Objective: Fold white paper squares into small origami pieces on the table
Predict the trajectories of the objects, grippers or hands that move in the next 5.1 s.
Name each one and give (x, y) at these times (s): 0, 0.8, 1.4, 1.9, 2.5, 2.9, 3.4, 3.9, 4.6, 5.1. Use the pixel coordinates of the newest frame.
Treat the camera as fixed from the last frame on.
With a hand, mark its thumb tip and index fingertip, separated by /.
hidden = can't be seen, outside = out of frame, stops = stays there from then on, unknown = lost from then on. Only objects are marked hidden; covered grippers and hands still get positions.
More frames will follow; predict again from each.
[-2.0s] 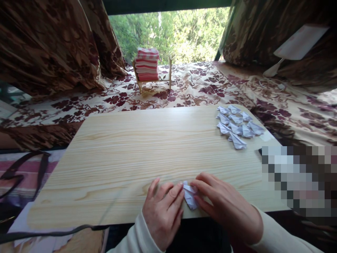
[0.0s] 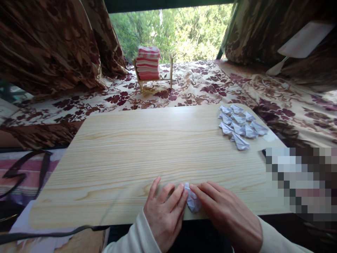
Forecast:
white folded origami paper: (192, 198) (191, 196) (190, 196) (191, 196) (190, 201) (188, 200) (187, 202) (187, 204) (189, 202) (193, 212)
left hand: (185, 207)/(191, 193) (184, 208)/(190, 194) (179, 198)/(185, 188) (182, 200)/(187, 191) (184, 199)/(187, 197) (180, 196)/(182, 191) (180, 197)/(181, 193) (176, 193)/(179, 193) (176, 195)/(177, 201) (180, 196)/(182, 204)
right hand: (198, 201)/(187, 192) (206, 212)/(189, 197) (202, 211)/(188, 197) (200, 212)/(188, 199) (192, 195)/(193, 195) (194, 194)/(193, 196) (193, 195)/(194, 200) (191, 198)/(196, 205) (190, 199)/(188, 200) (189, 199)/(191, 207)

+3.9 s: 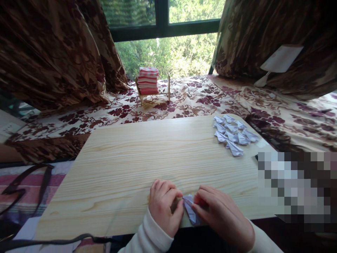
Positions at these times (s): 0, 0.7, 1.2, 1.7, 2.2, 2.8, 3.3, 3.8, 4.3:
white folded origami paper: (191, 209) (192, 205) (195, 214) (195, 215) (191, 200) (191, 191) (189, 183) (189, 187) (190, 192)
left hand: (180, 199)/(183, 199) (179, 199)/(181, 205) (183, 201)/(185, 207) (186, 203)/(185, 212) (178, 194)/(179, 199) (181, 192)/(181, 195) (185, 191)/(180, 192) (183, 186)/(185, 188) (187, 187)/(191, 193)
right hand: (194, 203)/(199, 210) (193, 202)/(190, 204) (192, 203)/(194, 209) (195, 206)/(193, 211) (198, 195)/(201, 204) (198, 181)/(198, 195) (191, 186)/(189, 192) (193, 188)/(195, 198) (197, 180)/(197, 194)

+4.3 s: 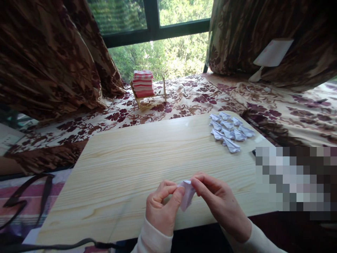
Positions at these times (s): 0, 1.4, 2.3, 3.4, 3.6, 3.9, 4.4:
white folded origami paper: (186, 193) (189, 186) (191, 186) (193, 191) (187, 194) (188, 198) (192, 200)
left hand: (184, 188)/(188, 194) (187, 206)/(192, 198) (189, 204)/(193, 195) (186, 208)/(192, 200) (180, 208)/(187, 202) (174, 206)/(180, 199) (173, 205)/(179, 199)
right hand: (192, 180)/(193, 194) (195, 182)/(194, 184) (213, 203)/(195, 187) (202, 186)/(190, 181) (193, 192)/(186, 188) (190, 198)/(191, 195) (193, 200)/(195, 197)

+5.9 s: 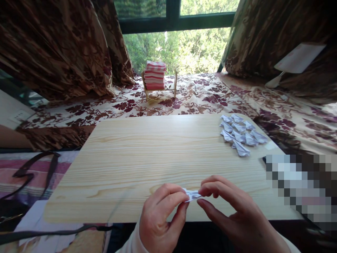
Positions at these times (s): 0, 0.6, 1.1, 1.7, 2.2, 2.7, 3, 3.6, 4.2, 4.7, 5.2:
white folded origami paper: (192, 195) (191, 194) (192, 200) (185, 201) (183, 200) (182, 198) (183, 199) (186, 200) (185, 199) (182, 193) (183, 199)
left hand: (184, 203)/(194, 201) (184, 207)/(194, 204) (186, 204)/(196, 202) (184, 194)/(187, 196) (182, 192)/(183, 193) (182, 191)/(183, 192) (182, 192)/(184, 197) (184, 194)/(188, 198) (180, 191)/(188, 198) (176, 189)/(180, 190) (177, 191)/(180, 200)
right hand: (200, 200)/(201, 199) (202, 203)/(202, 207) (199, 202)/(196, 205) (195, 190)/(192, 201) (195, 192)/(191, 197) (195, 191)/(191, 195) (197, 190)/(191, 189) (194, 192)/(191, 199) (190, 189)/(189, 200) (183, 195)/(178, 202) (180, 202)/(180, 211)

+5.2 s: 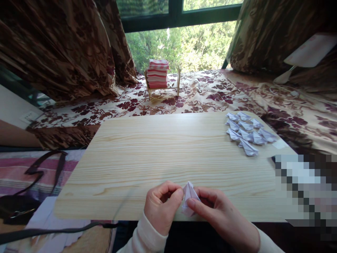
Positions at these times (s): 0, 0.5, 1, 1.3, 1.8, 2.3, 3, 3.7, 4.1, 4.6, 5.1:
white folded origami paper: (190, 198) (188, 196) (190, 199) (191, 202) (191, 205) (191, 206) (188, 175) (191, 186) (197, 194) (181, 188) (181, 186)
left hand: (183, 190)/(186, 200) (187, 190)/(190, 196) (187, 191)/(191, 196) (189, 193)/(194, 195) (189, 195)/(194, 199) (186, 187)/(189, 193) (180, 180)/(178, 182) (186, 192)/(182, 202) (190, 194)/(186, 206) (171, 190)/(167, 200) (182, 202)/(186, 189)
right hand: (187, 201)/(186, 211) (188, 199)/(187, 206) (195, 191)/(191, 193) (194, 192)/(192, 199) (195, 193)/(195, 201) (195, 191)/(197, 203) (190, 182)/(186, 183) (194, 176)/(190, 182) (195, 181)/(199, 191) (197, 188)/(189, 184) (196, 196)/(183, 185)

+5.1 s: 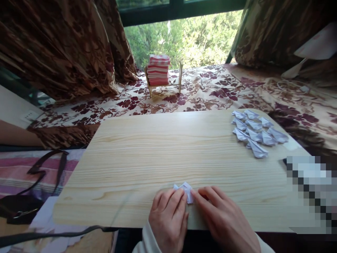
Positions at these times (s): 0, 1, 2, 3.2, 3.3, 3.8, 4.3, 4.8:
left hand: (186, 211)/(190, 196) (186, 212)/(193, 198) (182, 214)/(193, 207) (180, 204)/(183, 190) (178, 200)/(181, 187) (179, 198)/(180, 184) (179, 201)/(181, 185) (182, 200)/(184, 187)
right hand: (202, 204)/(187, 191) (196, 199)/(184, 188) (209, 212)/(194, 204) (202, 211)/(188, 200) (203, 212)/(188, 199) (202, 213)/(186, 199) (200, 212)/(186, 202) (201, 210)/(188, 199)

